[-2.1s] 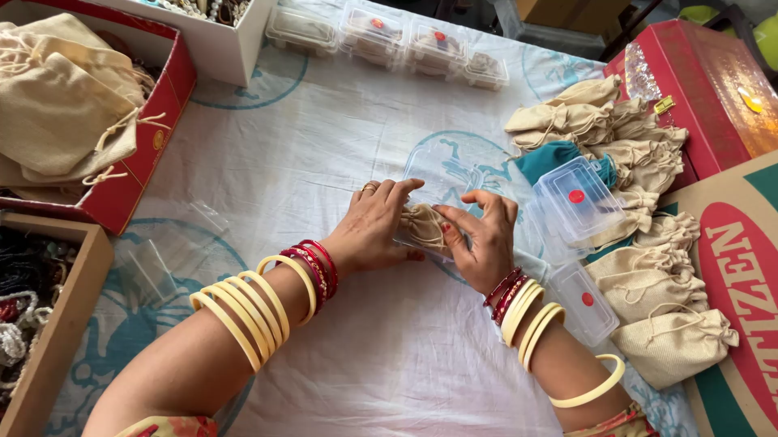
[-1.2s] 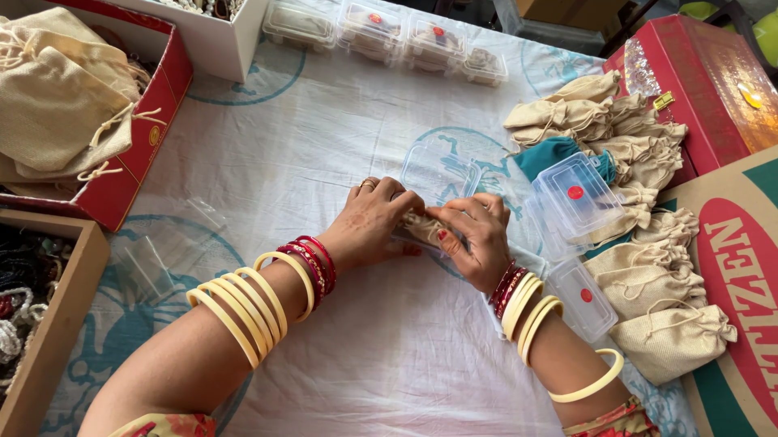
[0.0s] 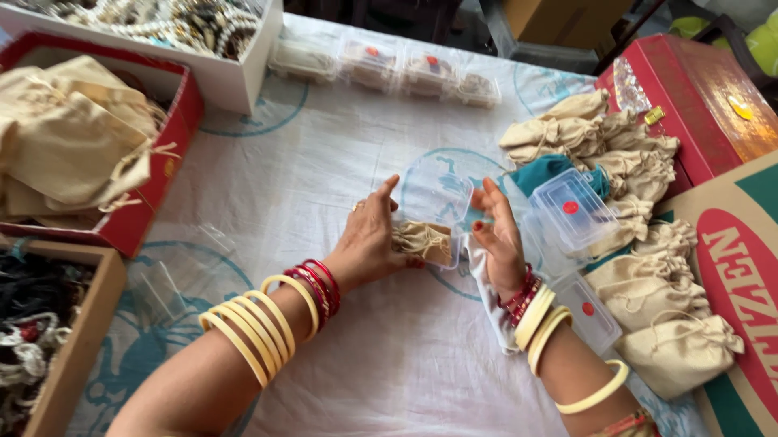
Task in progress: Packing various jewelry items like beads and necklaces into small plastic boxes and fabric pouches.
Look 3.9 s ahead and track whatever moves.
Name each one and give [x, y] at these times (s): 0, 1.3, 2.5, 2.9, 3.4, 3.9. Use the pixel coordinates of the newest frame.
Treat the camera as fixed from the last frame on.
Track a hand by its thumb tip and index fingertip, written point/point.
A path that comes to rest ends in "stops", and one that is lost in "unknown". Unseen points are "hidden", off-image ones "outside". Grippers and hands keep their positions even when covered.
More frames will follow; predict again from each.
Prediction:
clear plastic hinged box: [429, 238] [416, 241] [360, 179] [307, 136] [315, 90] [300, 30]
small beige drawstring pouch: [424, 240] [414, 240] hidden [306, 137] [304, 81] [302, 32]
left hand: [420, 266]/[392, 175] [393, 256]/[396, 230] [361, 190]/[370, 162] [337, 178]/[325, 138] [322, 110]/[324, 100] [304, 52]/[303, 38]
right hand: [475, 226]/[485, 180] [427, 274]/[439, 256] [449, 242]/[448, 219] [438, 244]/[438, 228] stops

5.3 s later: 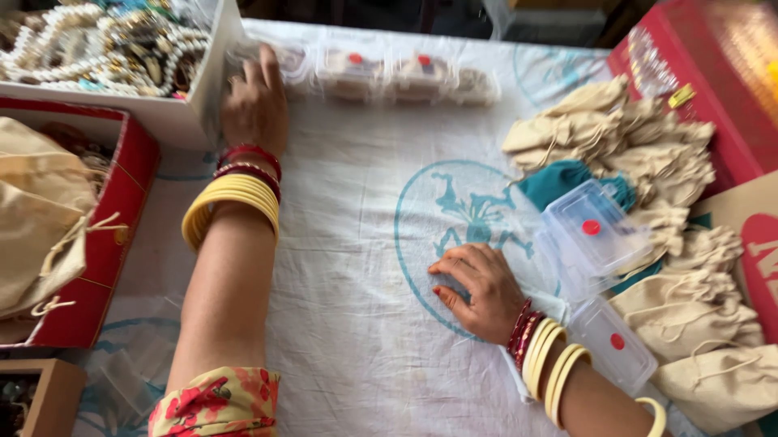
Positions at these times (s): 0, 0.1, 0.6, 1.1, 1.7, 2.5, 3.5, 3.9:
clear plastic box with red sticker: [611, 345] [611, 345] [611, 345] [611, 345] [611, 345] [611, 345] [503, 303] [437, 276]
left hand: [269, 86]/[262, 51] [297, 97]/[292, 82] [311, 114]/[320, 95] [316, 114]/[325, 95] [328, 134]/[338, 119] [325, 200]/[303, 177] [473, 295]/[463, 246] [452, 287]/[439, 256]
right hand: [434, 291]/[435, 272] [435, 293]/[435, 275] [440, 295]/[438, 278] [440, 292]/[438, 276] [439, 281]/[437, 269] [455, 275]/[447, 269] [513, 343]/[501, 291] [460, 291]/[449, 268]

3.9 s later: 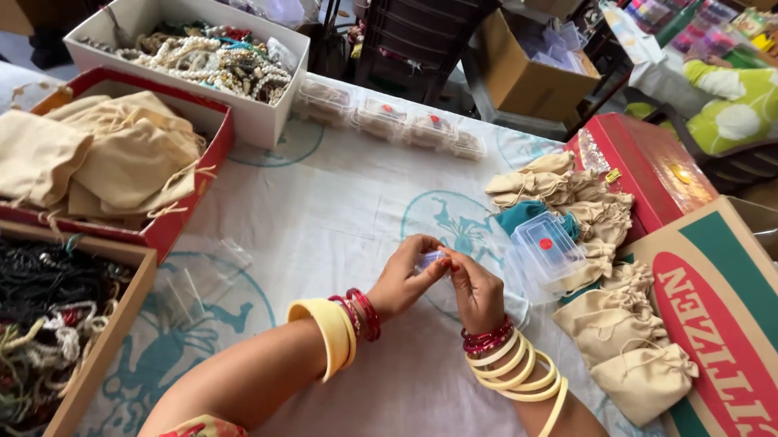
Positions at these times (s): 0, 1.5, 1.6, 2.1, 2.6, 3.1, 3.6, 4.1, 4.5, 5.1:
clear plastic box with red sticker: [434, 260] [406, 240] [410, 250] [439, 285] [434, 264] [445, 268] [434, 255] [445, 265] [448, 292] [454, 297]
white wiping cloth: [513, 308] [476, 287] [461, 276] [448, 274] [422, 310] [432, 317] [422, 309] [437, 322] [438, 343] [470, 348]
left hand: [447, 264]/[437, 246] [379, 213]/[399, 201] [387, 220]/[411, 212] [417, 257]/[463, 274] [411, 256]/[436, 240] [445, 277]/[442, 235] [417, 257]/[442, 233] [453, 290]/[438, 230] [451, 322]/[452, 247] [453, 343]/[465, 259]
right hand: [454, 260]/[447, 248] [481, 269]/[479, 249] [469, 271]/[475, 253] [443, 282]/[447, 277] [426, 307]/[421, 294] [440, 276]/[449, 262] [424, 304]/[423, 287] [433, 290]/[443, 278] [427, 317]/[422, 293] [469, 306]/[453, 297]

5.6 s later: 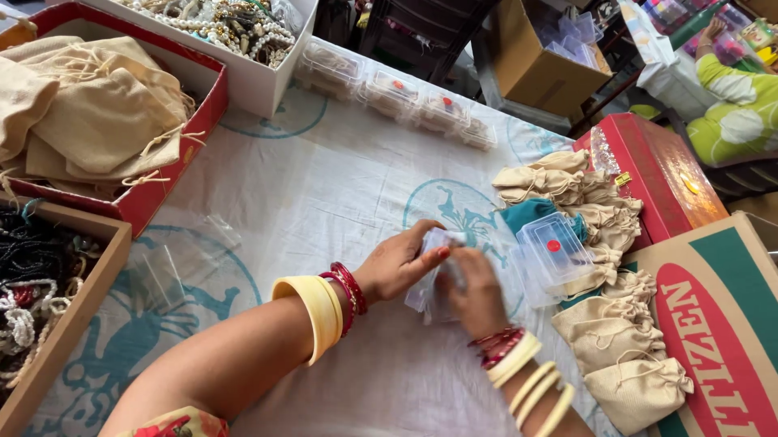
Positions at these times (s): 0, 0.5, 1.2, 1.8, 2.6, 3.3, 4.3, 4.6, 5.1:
clear plastic box with red sticker: [430, 269] [422, 256] [426, 259] [430, 262] [427, 261] [425, 267] [400, 242] [434, 231] [445, 249]
white wiping cloth: [438, 261] [451, 327] [445, 250] [468, 310] [461, 331] [441, 263] [444, 321] [477, 288] [445, 262]
left hand: [445, 254]/[442, 226] [434, 231]/[424, 236] [437, 238]/[419, 220] [440, 236]/[422, 221] [438, 232]/[425, 226] [440, 248]/[427, 227] [388, 197]/[410, 213] [407, 221]/[409, 224] [444, 303]/[449, 254]
right hand: [449, 270]/[453, 246] [452, 312]/[439, 300] [450, 265]/[445, 243] [465, 294]/[455, 281] [449, 310]/[430, 308] [451, 269]/[441, 253] [437, 293]/[439, 285] [477, 261]/[475, 253] [446, 303]/[446, 274]

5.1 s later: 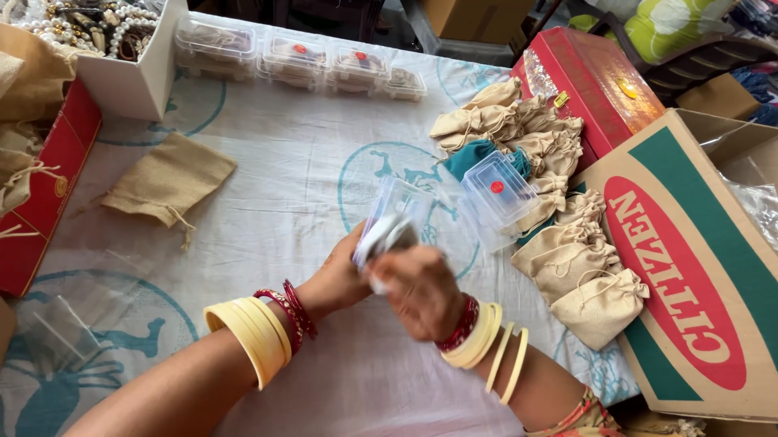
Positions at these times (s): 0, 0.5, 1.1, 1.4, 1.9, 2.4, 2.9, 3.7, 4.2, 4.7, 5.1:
clear plastic box with red sticker: [391, 221] [412, 254] [411, 256] [406, 266] [401, 267] [397, 242] [398, 224] [400, 223] [402, 230] [397, 241] [405, 232]
white wiping cloth: [384, 240] [425, 214] [404, 234] [397, 237] [395, 231] [390, 202] [381, 236] [391, 256] [428, 226] [396, 218] [433, 219]
left hand: [402, 277]/[397, 224] [418, 308]/[426, 276] [410, 302]/[413, 269] [410, 306]/[408, 269] [402, 301]/[384, 289] [392, 262]/[402, 252] [376, 230]/[392, 232] [361, 211]/[403, 225] [397, 240]/[400, 245] [406, 261]/[394, 259] [405, 263]/[396, 251]
right hand: [395, 282]/[386, 254] [436, 224]/[434, 203] [420, 240]/[406, 228] [414, 243]/[400, 235] [409, 244]/[402, 236] [412, 218]/[403, 208] [396, 269]/[378, 278] [381, 269]/[366, 249] [426, 206]/[419, 193] [407, 235]/[397, 218] [443, 215]/[442, 202]

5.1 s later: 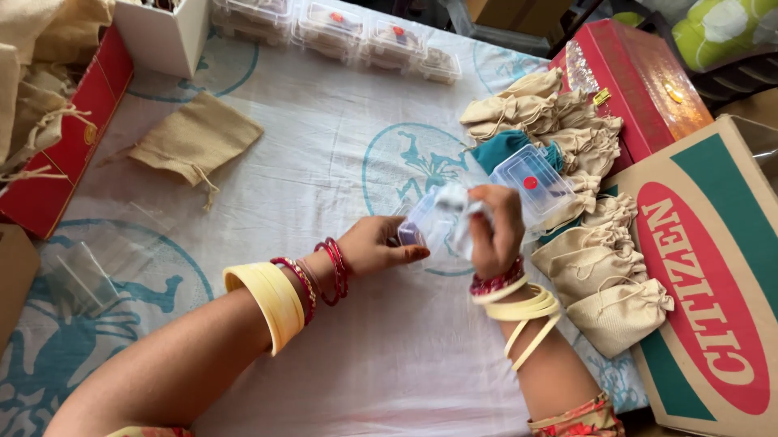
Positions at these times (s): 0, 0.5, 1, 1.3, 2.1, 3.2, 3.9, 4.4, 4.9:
clear plastic box with red sticker: [425, 223] [419, 223] [406, 236] [419, 221] [417, 219] [414, 225] [420, 238] [420, 237] [419, 246]
white wiping cloth: [458, 212] [433, 199] [397, 216] [439, 202] [432, 198] [429, 223] [420, 241] [408, 251] [413, 256]
left hand: [423, 255]/[414, 241] [419, 255]/[419, 240] [411, 253]/[417, 236] [422, 246]/[417, 243] [425, 243]/[416, 239] [414, 238]/[402, 188] [416, 286]/[412, 187] [403, 291]/[422, 193] [407, 294]/[429, 197]
right hand: [470, 209]/[470, 196] [443, 204]/[436, 182] [414, 242]/[401, 214] [452, 201]/[443, 181] [439, 201]/[441, 173] [430, 230]/[428, 210] [436, 245]/[429, 230] [424, 260]/[399, 255] [439, 262]/[416, 274]

